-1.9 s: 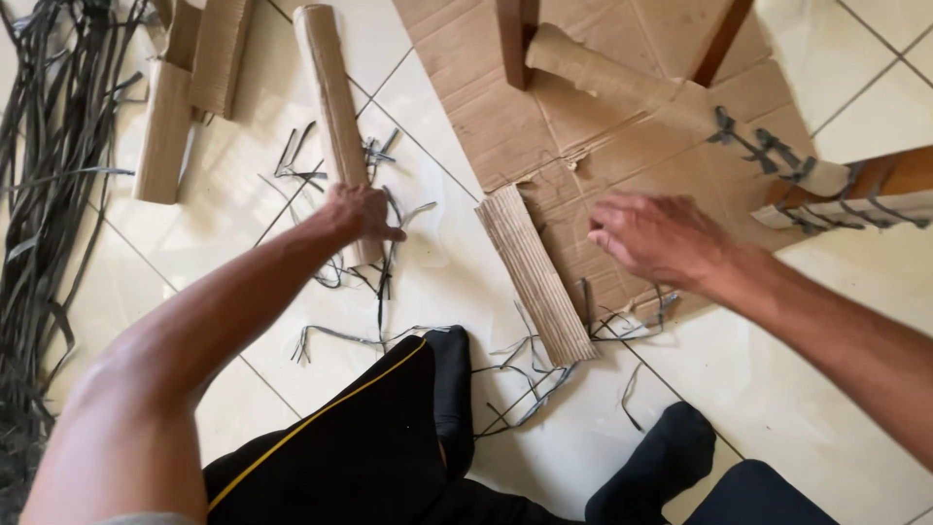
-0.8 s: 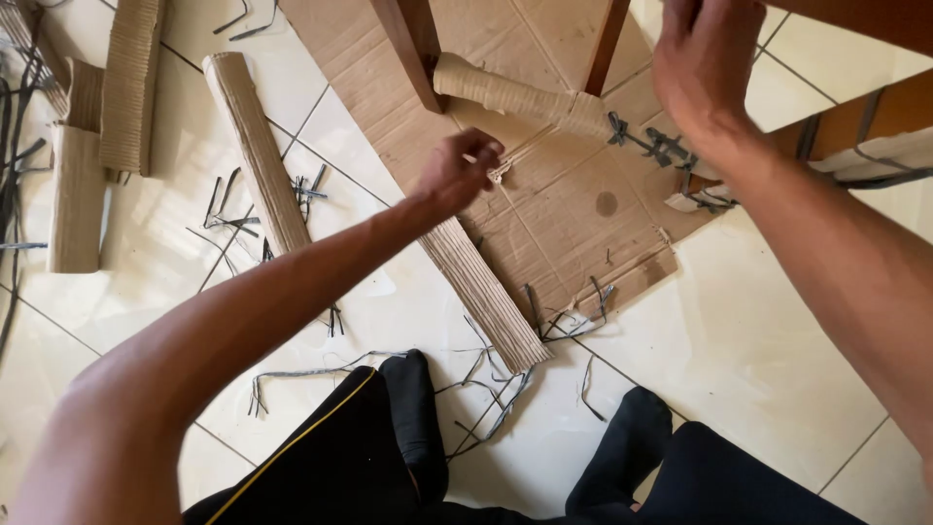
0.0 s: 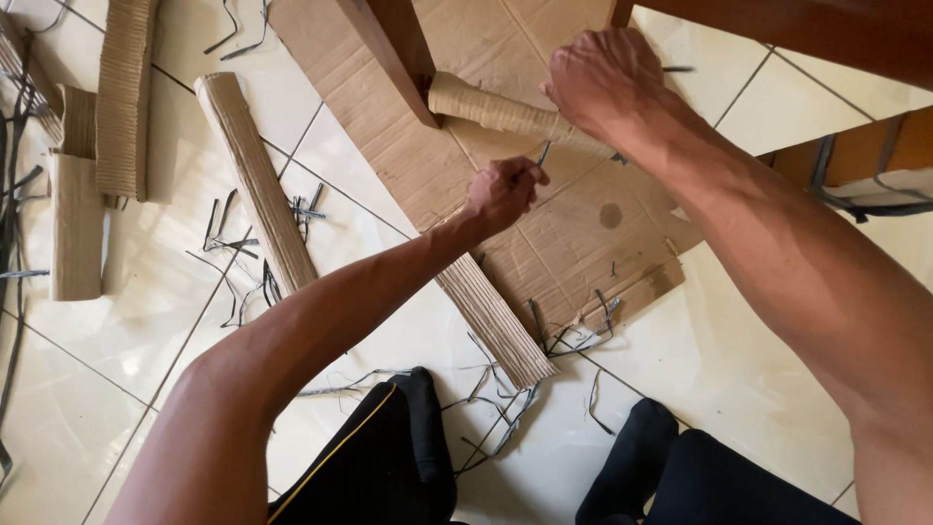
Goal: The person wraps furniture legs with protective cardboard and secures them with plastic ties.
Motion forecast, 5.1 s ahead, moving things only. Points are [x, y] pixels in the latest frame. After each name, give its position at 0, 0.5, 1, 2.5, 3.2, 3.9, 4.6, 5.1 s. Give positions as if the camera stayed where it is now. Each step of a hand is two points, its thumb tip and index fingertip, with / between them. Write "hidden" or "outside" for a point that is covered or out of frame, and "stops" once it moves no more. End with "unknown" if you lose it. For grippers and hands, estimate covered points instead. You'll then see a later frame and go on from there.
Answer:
grey plastic tie: [544, 150] [534, 137] [543, 144] [540, 118] [546, 131] [536, 118] [524, 127] [529, 117]
left hand: [540, 165]/[544, 180] [520, 126]/[512, 139] [551, 111]/[526, 116] [533, 140]/[516, 143] [506, 180]/[506, 191] [510, 162]/[508, 168] [514, 90]/[511, 99] [535, 120]/[531, 121]
right hand: [550, 84]/[588, 102] [535, 178]/[535, 187] [545, 142]/[554, 134] [548, 80]/[555, 79] [590, 80]/[576, 84] [552, 82]/[558, 82] [529, 118]/[531, 126] [563, 115]/[549, 102]

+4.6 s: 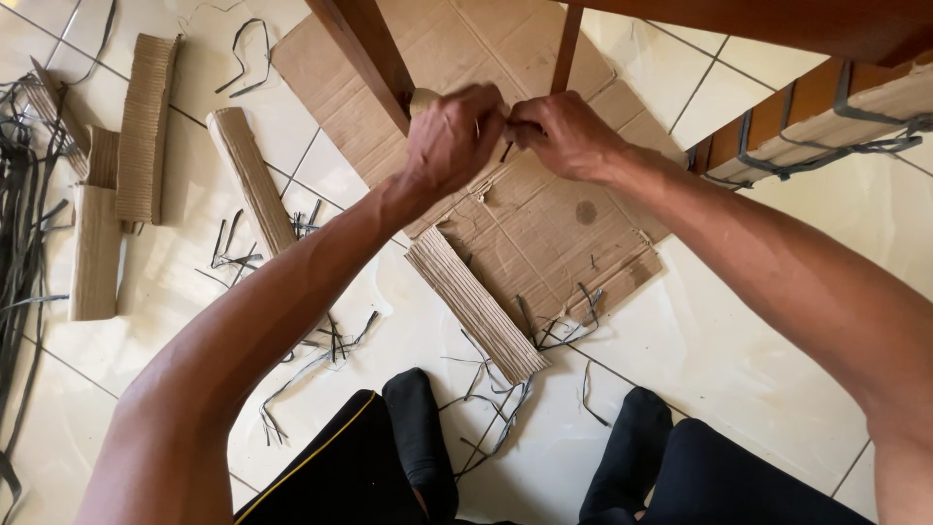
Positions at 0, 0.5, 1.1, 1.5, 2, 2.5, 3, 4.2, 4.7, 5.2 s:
grey plastic tie: [507, 141] [512, 132] [524, 127] [522, 134] [523, 127] [521, 125] [528, 122] [522, 113] stops
left hand: [495, 107]/[494, 116] [519, 135]/[516, 135] [507, 130]/[510, 144] [496, 164]/[490, 179] [505, 170]/[492, 182] [506, 135]/[503, 150] [525, 122]/[524, 117] [518, 114]/[508, 109] stops
right hand: [512, 133]/[515, 141] [544, 129]/[530, 118] [541, 115]/[549, 119] [547, 98]/[559, 96] [532, 153]/[531, 146] [527, 150]/[529, 137] [535, 143]/[535, 130] [534, 108]/[538, 106] [529, 132]/[532, 124] [532, 96]/[533, 94]

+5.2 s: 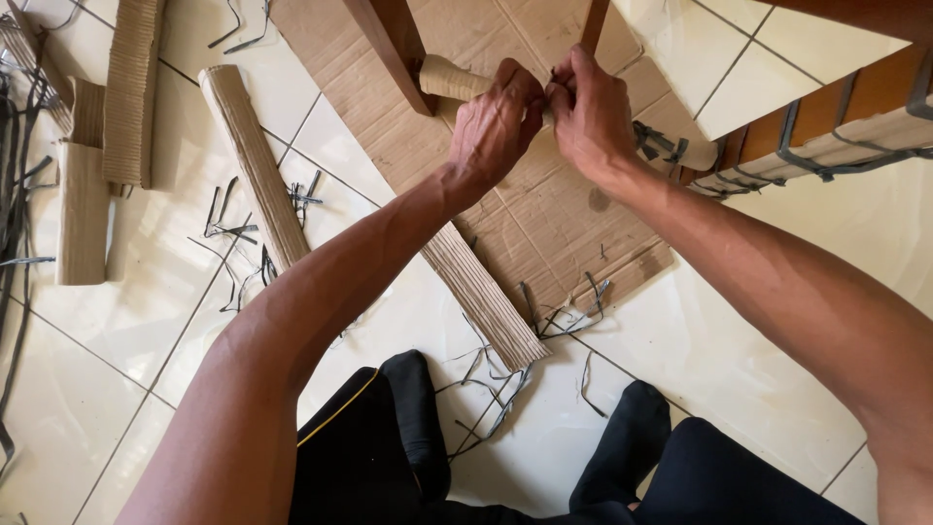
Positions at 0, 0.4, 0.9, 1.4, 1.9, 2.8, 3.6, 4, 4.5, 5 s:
grey plastic tie: [547, 99] [541, 89] [547, 96] [540, 102] [539, 100] [540, 104] [542, 110] [532, 130] stops
left hand: [539, 102]/[532, 94] [538, 101]/[528, 92] [533, 101]/[529, 93] [527, 109]/[530, 102] [534, 117]/[531, 107] [536, 112]/[526, 106] [518, 121]/[514, 105] [347, 180]/[340, 175] [309, 222]/[314, 216] [325, 233]/[319, 226]
right hand: [555, 81]/[556, 79] [550, 91]/[549, 96] [545, 99]/[548, 97] [555, 109]/[549, 109] [558, 101]/[553, 105] [548, 116]/[554, 110] [566, 112]/[570, 103] [576, 154]/[584, 151] [560, 244]/[556, 229] [556, 254]/[553, 233]

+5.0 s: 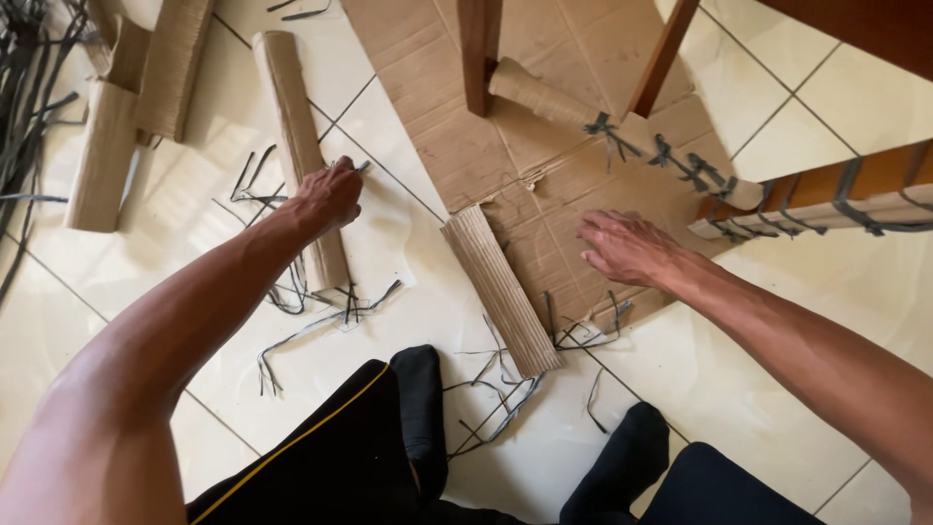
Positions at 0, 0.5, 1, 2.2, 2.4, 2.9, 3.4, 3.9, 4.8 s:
grey plastic tie: [359, 171] [535, 185] [569, 159] [578, 115] [567, 124] [572, 126] [571, 130] [590, 94] [592, 94]
long folded cardboard strip: [302, 160] [333, 146] [348, 136] stops
left hand: [351, 205]/[346, 197] [520, 197]/[522, 195] [503, 95]/[506, 88] [548, 150]/[546, 163] [540, 141]/[538, 149] [587, 69]/[563, 76] [594, 103]/[575, 95] [590, 82]/[571, 83] [537, 163]/[531, 161]
right hand: [585, 256]/[583, 236] [555, 213]/[536, 186] [574, 167]/[559, 184] [600, 60]/[623, 74] [585, 79]/[598, 102] [543, 165]/[537, 178] [576, 112]/[581, 112] [569, 175]/[572, 180] [592, 64]/[599, 64]

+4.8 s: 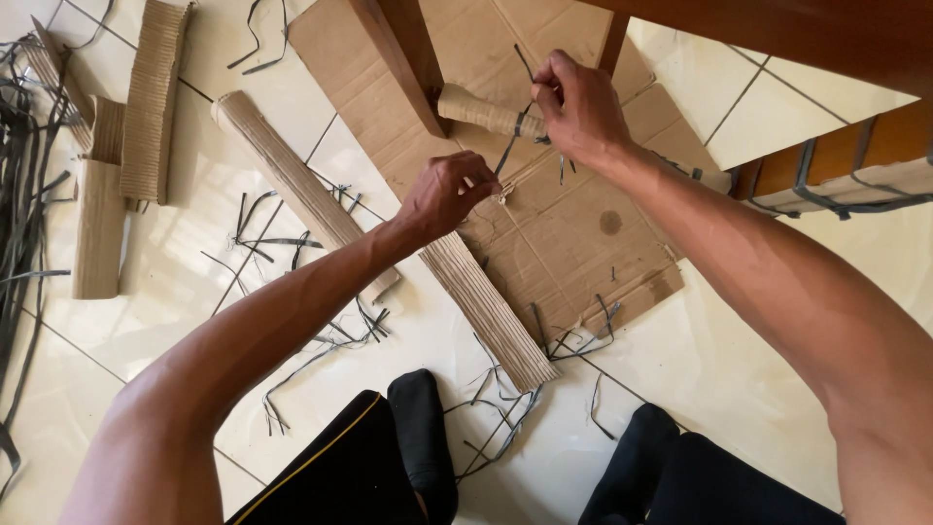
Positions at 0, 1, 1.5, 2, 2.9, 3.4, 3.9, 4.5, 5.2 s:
left hand: [497, 186]/[492, 185] [513, 61]/[509, 69] [507, 109]/[517, 90] [511, 114]/[503, 117] [498, 149]/[492, 154] [507, 132]/[499, 134] [514, 91]/[507, 93] [496, 98]/[501, 110] [522, 121]/[516, 83]
right hand: [534, 85]/[542, 83] [523, 108]/[521, 117] [536, 108]/[530, 101] [537, 106]/[537, 101] [528, 106]/[541, 108] [533, 98]/[530, 109] [524, 116]/[521, 114] [514, 106]/[526, 118] [529, 125]/[532, 117]

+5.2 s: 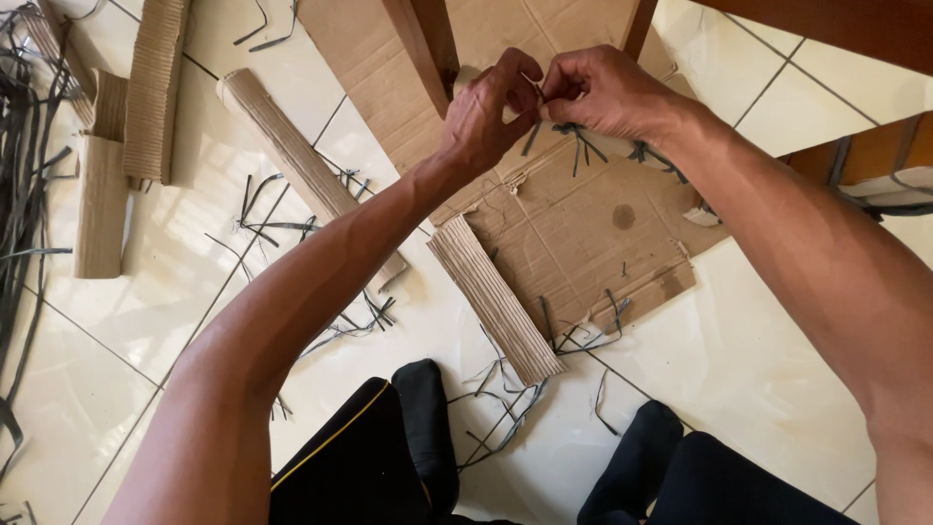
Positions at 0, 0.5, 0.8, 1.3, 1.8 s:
left hand: [535, 112]/[532, 72] [528, 98]/[526, 75] [526, 97]/[538, 90] [529, 108]/[528, 98] [514, 112]/[514, 102]
right hand: [543, 116]/[546, 108] [550, 100]/[552, 85] [554, 102]/[560, 96] [557, 104]/[556, 100] [555, 114]/[564, 109]

